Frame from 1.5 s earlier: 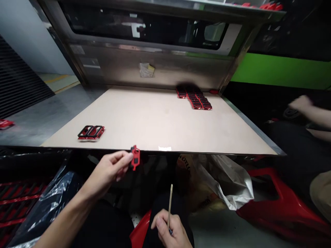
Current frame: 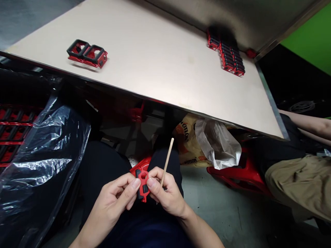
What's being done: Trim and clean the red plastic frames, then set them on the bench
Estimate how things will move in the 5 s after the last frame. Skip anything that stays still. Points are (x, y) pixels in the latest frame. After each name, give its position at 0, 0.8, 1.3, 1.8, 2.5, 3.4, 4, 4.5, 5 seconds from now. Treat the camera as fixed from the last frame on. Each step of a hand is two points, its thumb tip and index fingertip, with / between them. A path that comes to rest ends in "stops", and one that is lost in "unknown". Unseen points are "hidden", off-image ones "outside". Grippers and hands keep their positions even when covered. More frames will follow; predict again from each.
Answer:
red plastic frame with black rim: (143, 185) (141, 188) (140, 178) (144, 175) (146, 180) (144, 183) (142, 187) (133, 193) (135, 194)
thin wooden stick: (167, 166) (165, 167) (162, 187) (175, 165) (170, 165) (170, 170) (167, 169) (173, 169) (163, 171)
metal nail clippers: hidden (161, 191) (166, 190) (171, 189) hidden hidden hidden hidden (159, 193)
left hand: (139, 178)/(131, 204) (140, 176)/(134, 198) (137, 175)/(140, 191) (145, 189)/(149, 195) (145, 193)/(148, 200) (136, 177)/(137, 195) (136, 177)/(130, 200) (127, 177)/(126, 194) (129, 180)/(127, 200)
right hand: (147, 180)/(145, 187) (143, 185)/(148, 193) (144, 185)/(138, 189) (154, 183)/(144, 181) (152, 177)/(151, 184) (150, 181)/(151, 191) (147, 184)/(148, 194) (153, 181)/(150, 193) (141, 192)/(149, 199)

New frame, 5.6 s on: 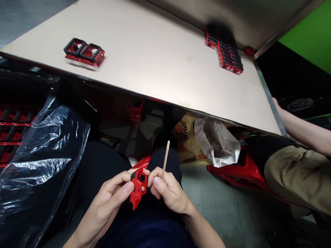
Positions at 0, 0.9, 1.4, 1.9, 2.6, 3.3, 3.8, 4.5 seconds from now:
red plastic frame with black rim: (139, 187) (134, 181) (136, 180) (136, 179) (138, 181) (140, 182) (137, 181) (136, 183)
thin wooden stick: (165, 164) (139, 176) (138, 174) (137, 174) (135, 173) (136, 175) (135, 173) (137, 175)
metal nail clippers: (160, 184) (162, 175) (170, 176) (161, 191) (147, 196) (149, 193) (158, 183) (157, 228)
left hand: (135, 182)/(141, 183) (131, 172)/(136, 172) (131, 172)/(138, 169) (132, 174)/(138, 173) (135, 176)/(140, 174) (141, 178)/(142, 175) (138, 180)/(139, 177) (134, 175)/(136, 178)
right hand: (150, 178)/(150, 188) (152, 186)/(148, 168) (157, 183)/(154, 166) (152, 202)/(151, 183) (147, 197)/(143, 191) (152, 191)/(142, 191) (158, 187)/(158, 182) (146, 197)/(146, 203)

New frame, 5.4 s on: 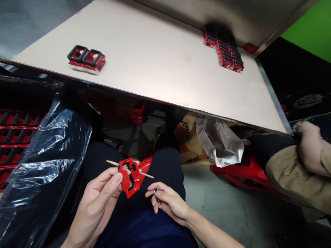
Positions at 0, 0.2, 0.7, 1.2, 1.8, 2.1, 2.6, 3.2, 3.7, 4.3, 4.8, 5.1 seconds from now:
red plastic frame with black rim: (131, 177) (131, 176) (132, 175) (132, 177) (134, 178) (133, 178) (133, 179) (133, 183) (135, 184) (149, 184) (152, 185) (153, 188)
thin wooden stick: (130, 169) (130, 169) (130, 168) (130, 169) (131, 169) (129, 170) (130, 170) (131, 173) (131, 172) (141, 160) (148, 156) (149, 157)
metal nail clippers: (157, 198) (155, 186) (165, 188) (150, 193) (143, 193) (142, 195) (143, 195) (154, 186) (147, 199) (163, 193) (170, 194) (170, 199)
left hand: (124, 173)/(129, 170) (124, 171)/(129, 168) (126, 171)/(132, 168) (127, 174)/(132, 171) (130, 175)/(135, 171) (129, 177)/(133, 172) (132, 178)/(133, 175) (128, 179)/(132, 175) (131, 178)/(134, 174) (152, 181)/(151, 182) (160, 184)/(151, 185) (161, 185)/(152, 186)
right hand: (153, 191)/(148, 190) (155, 191)/(145, 193) (160, 196)/(154, 181) (147, 193)/(143, 184) (146, 193)/(137, 187) (147, 192)/(135, 190) (149, 189)/(135, 191) (156, 187)/(149, 185) (151, 198)/(140, 193) (159, 190)/(154, 188) (162, 194)/(161, 187) (163, 196)/(160, 191)

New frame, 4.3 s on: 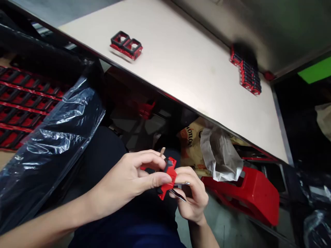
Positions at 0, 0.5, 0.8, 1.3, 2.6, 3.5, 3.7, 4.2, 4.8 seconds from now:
red plastic frame with black rim: (167, 178) (171, 180) (172, 183) (173, 185) (172, 185) (173, 185) (173, 186) (175, 187) (151, 172)
thin wooden stick: (162, 154) (170, 152) (171, 153) (171, 155) (170, 155) (171, 155) (171, 155) (173, 156) (153, 166)
metal nail clippers: (177, 191) (184, 193) (184, 197) (185, 200) (184, 203) (185, 204) (185, 203) (196, 190) (189, 186)
left hand: (171, 176)/(169, 178) (181, 181)/(170, 180) (182, 182)/(171, 182) (182, 186)/(170, 186) (181, 187)/(172, 186) (182, 185)/(171, 185) (183, 185)/(172, 184) (184, 186)/(173, 185) (152, 159)/(158, 162)
right hand: (173, 186)/(169, 183) (176, 192)/(173, 185) (177, 194)/(174, 188) (180, 195)/(175, 192) (180, 197)/(174, 191) (179, 195)/(174, 190) (181, 195)/(175, 190) (189, 193)/(185, 188) (197, 195)/(187, 182)

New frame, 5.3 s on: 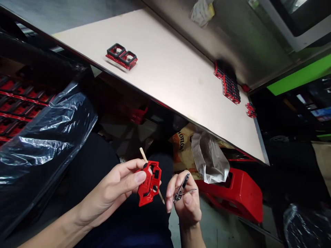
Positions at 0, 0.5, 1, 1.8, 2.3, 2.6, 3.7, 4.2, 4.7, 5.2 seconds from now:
red plastic frame with black rim: (149, 183) hidden hidden (149, 186) (151, 187) (149, 188) (150, 180) (150, 180) (154, 183) (156, 175)
thin wooden stick: (153, 176) hidden hidden (151, 173) (152, 170) (150, 169) (174, 171) (184, 179) (184, 205) (179, 179)
metal nail clippers: (182, 188) (187, 186) (186, 202) (169, 184) (165, 185) (163, 189) (175, 195) (174, 194) (166, 205) hidden
right hand: (186, 195)/(178, 186) (193, 198)/(180, 185) (182, 212)/(183, 193) (158, 179)/(152, 180) (151, 186)/(147, 183) (152, 188)/(152, 193) (157, 188)/(154, 191) (157, 189)/(149, 187) (151, 195)/(143, 196) (165, 178)/(160, 188)

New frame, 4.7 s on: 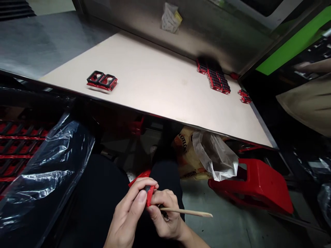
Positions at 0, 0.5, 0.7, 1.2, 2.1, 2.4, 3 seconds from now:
red plastic frame with black rim: (149, 195) (153, 186) (156, 189) (158, 190) (152, 186) (151, 191) (151, 190)
thin wooden stick: (184, 211) (173, 186) (174, 186) (174, 186) (162, 187) (162, 175) (158, 179)
left hand: (143, 186)/(154, 183) (148, 186)/(148, 167) (152, 202)/(148, 169) (154, 204)/(148, 170) (153, 191)/(148, 166) (151, 195)/(151, 167) (155, 196)/(149, 168)
right hand: (147, 208)/(142, 210) (156, 188)/(156, 198) (158, 186)/(158, 197) (160, 184)/(160, 196) (159, 177)/(147, 191) (157, 178)/(148, 197) (154, 180)/(148, 197)

